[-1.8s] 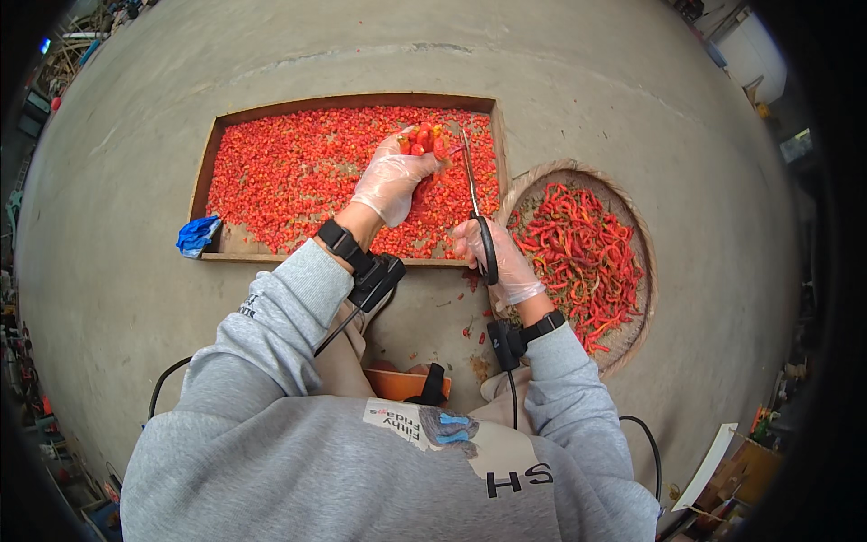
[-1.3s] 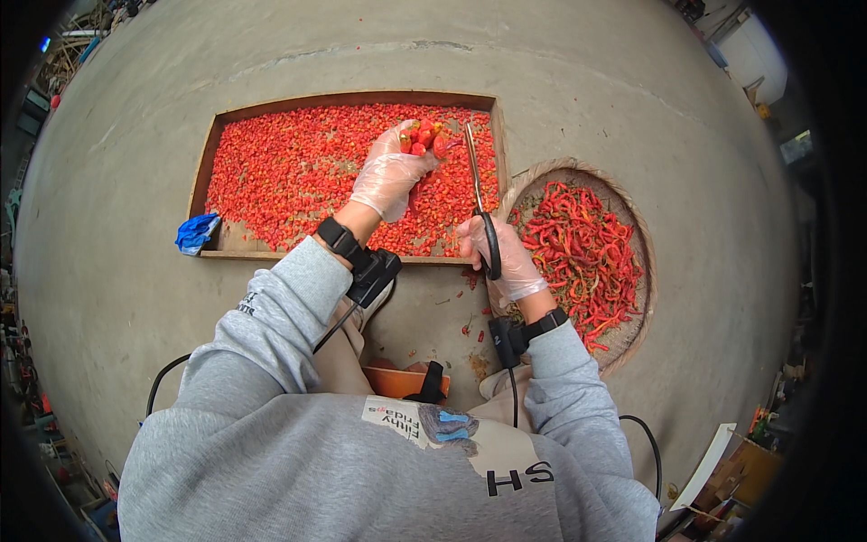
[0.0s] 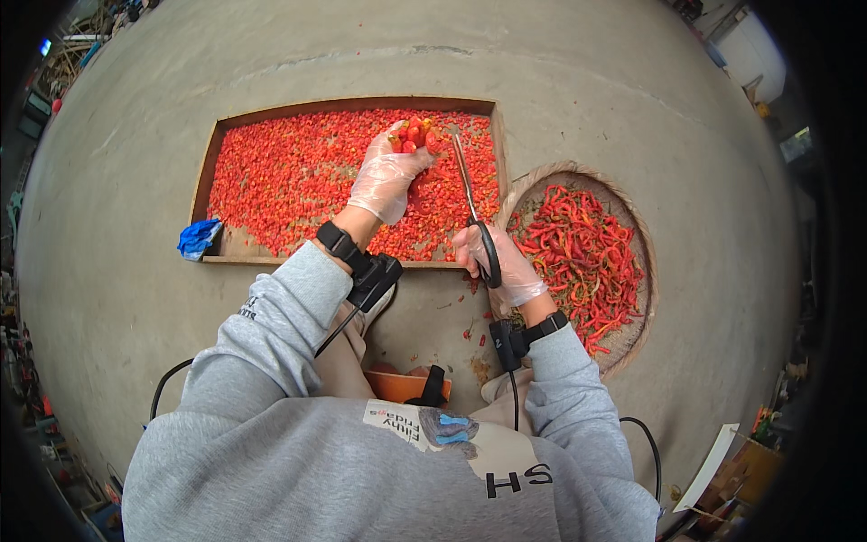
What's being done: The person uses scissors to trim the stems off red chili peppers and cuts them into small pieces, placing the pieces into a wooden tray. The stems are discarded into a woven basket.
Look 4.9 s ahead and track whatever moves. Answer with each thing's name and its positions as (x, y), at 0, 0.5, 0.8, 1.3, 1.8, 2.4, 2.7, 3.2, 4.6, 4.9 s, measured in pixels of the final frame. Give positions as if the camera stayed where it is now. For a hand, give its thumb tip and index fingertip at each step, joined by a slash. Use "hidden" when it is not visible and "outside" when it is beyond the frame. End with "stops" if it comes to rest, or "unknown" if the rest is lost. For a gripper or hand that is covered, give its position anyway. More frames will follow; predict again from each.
black-handled scissors: (473, 213) (460, 219) (457, 224) (477, 221) (470, 225) (477, 221) (475, 223) (478, 211) (506, 250) (488, 239)
bunch of red chili peppers: (410, 137) (398, 147) (394, 153) (409, 150) (418, 147) (431, 163) (431, 165) (435, 172) (478, 195) (457, 186)
left hand: (437, 156)/(429, 135) (414, 159)/(411, 141) (412, 149)/(414, 151) (429, 152)/(425, 144) (436, 145)/(432, 141) (444, 162)/(452, 160) (444, 166)/(450, 162) (449, 173)/(458, 175) (492, 199)/(500, 196) (471, 188)/(479, 184)
right hand: (472, 224)/(458, 245) (456, 230)/(442, 241) (456, 232)/(442, 247) (469, 243)/(468, 249) (474, 246)/(457, 257) (491, 232)/(452, 252) (474, 239)/(456, 250) (452, 241)/(484, 233) (498, 268)/(475, 270) (487, 256)/(462, 265)

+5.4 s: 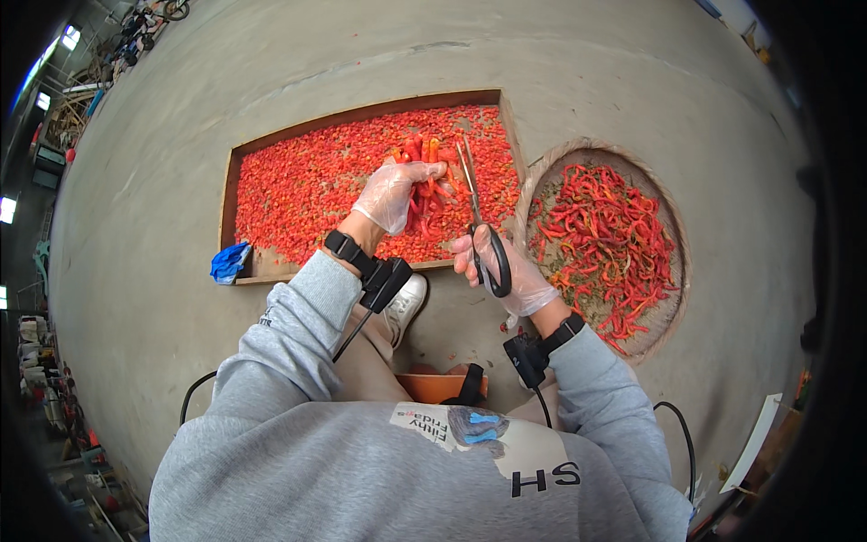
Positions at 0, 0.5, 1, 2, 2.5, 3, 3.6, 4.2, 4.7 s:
bunch of red chili peppers: (424, 167) (430, 170) (438, 172) (452, 177) (432, 168) (438, 173) (431, 171) (437, 171) (431, 164)
left hand: (440, 166)/(446, 168) (444, 172)/(449, 167) (453, 173)/(453, 170) (467, 178)/(467, 174) (451, 167)/(441, 164) (455, 175)/(454, 167) (450, 172)/(448, 165) (452, 173)/(458, 174) (451, 169)/(442, 163)
right hand: (480, 227)/(456, 250) (471, 228)/(453, 247) (479, 220)/(453, 245) (477, 220)/(464, 236) (476, 223)/(464, 240) (477, 220)/(466, 235) (474, 225)/(464, 246) (482, 221)/(474, 235) (480, 222)/(465, 242)

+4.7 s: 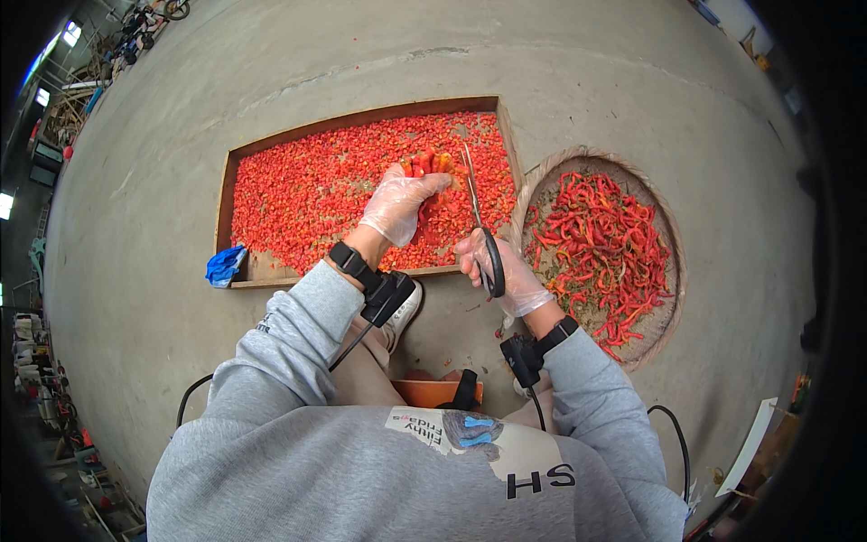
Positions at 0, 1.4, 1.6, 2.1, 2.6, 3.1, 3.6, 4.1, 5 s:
left hand: (448, 177)/(440, 171) (449, 175)/(456, 179) (454, 181)/(458, 187) (439, 171)/(437, 182) (446, 178)/(440, 177) (452, 181)/(450, 176) (448, 179)/(443, 172) stops

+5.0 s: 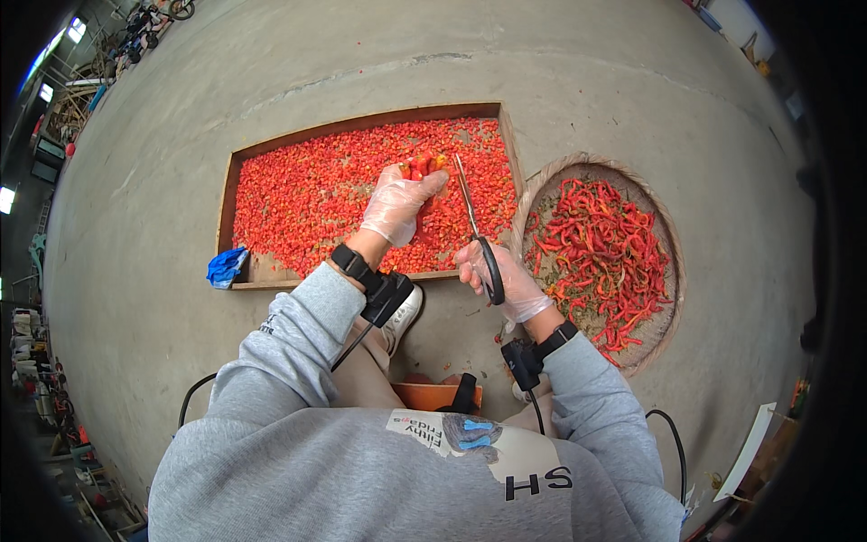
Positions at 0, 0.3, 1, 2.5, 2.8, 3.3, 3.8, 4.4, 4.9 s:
black-handled scissors: (475, 230) (473, 227) (508, 241) (465, 245) (475, 236) (487, 228) (479, 236) stops
bunch of red chili peppers: (424, 171) (431, 175) (464, 191) (423, 202) (432, 196) (434, 197) (426, 188) stops
left hand: (447, 177)/(440, 177) (453, 181)/(445, 181) (485, 198)/(475, 191) (441, 206)/(436, 203) (453, 201)/(447, 193) (453, 200)/(448, 200) (445, 192)/(437, 194) (448, 194)/(441, 193) (444, 190)/(432, 189)
right hand: (471, 245)/(462, 260) (467, 248)/(462, 260) (500, 272)/(494, 264) (457, 262)/(453, 269) (473, 251)/(458, 265) (484, 237)/(471, 257) (478, 249)/(463, 264) (474, 248)/(469, 266) (473, 252)/(470, 267)

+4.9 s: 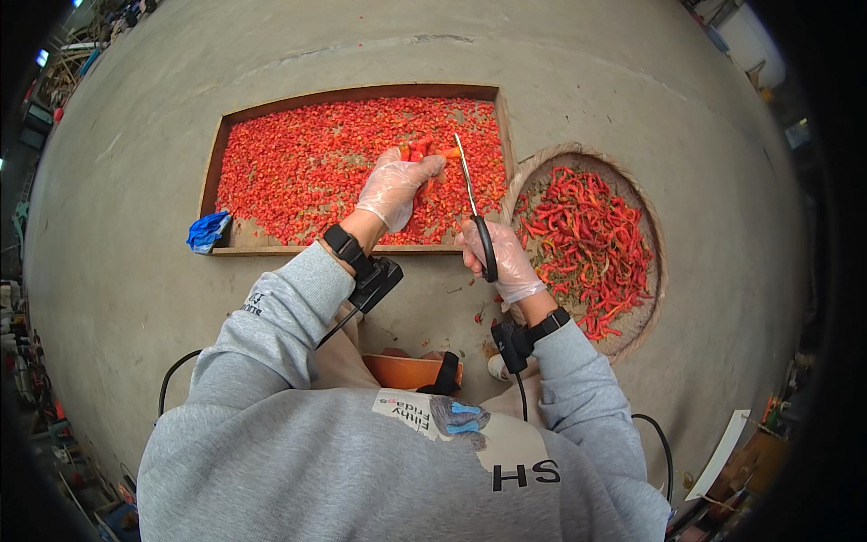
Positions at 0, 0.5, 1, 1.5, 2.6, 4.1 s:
left hand: (442, 159)/(429, 158) (453, 171)/(445, 162) (456, 172)/(447, 163) (440, 159)/(430, 160) (455, 167)/(448, 167) (456, 171)/(443, 170)

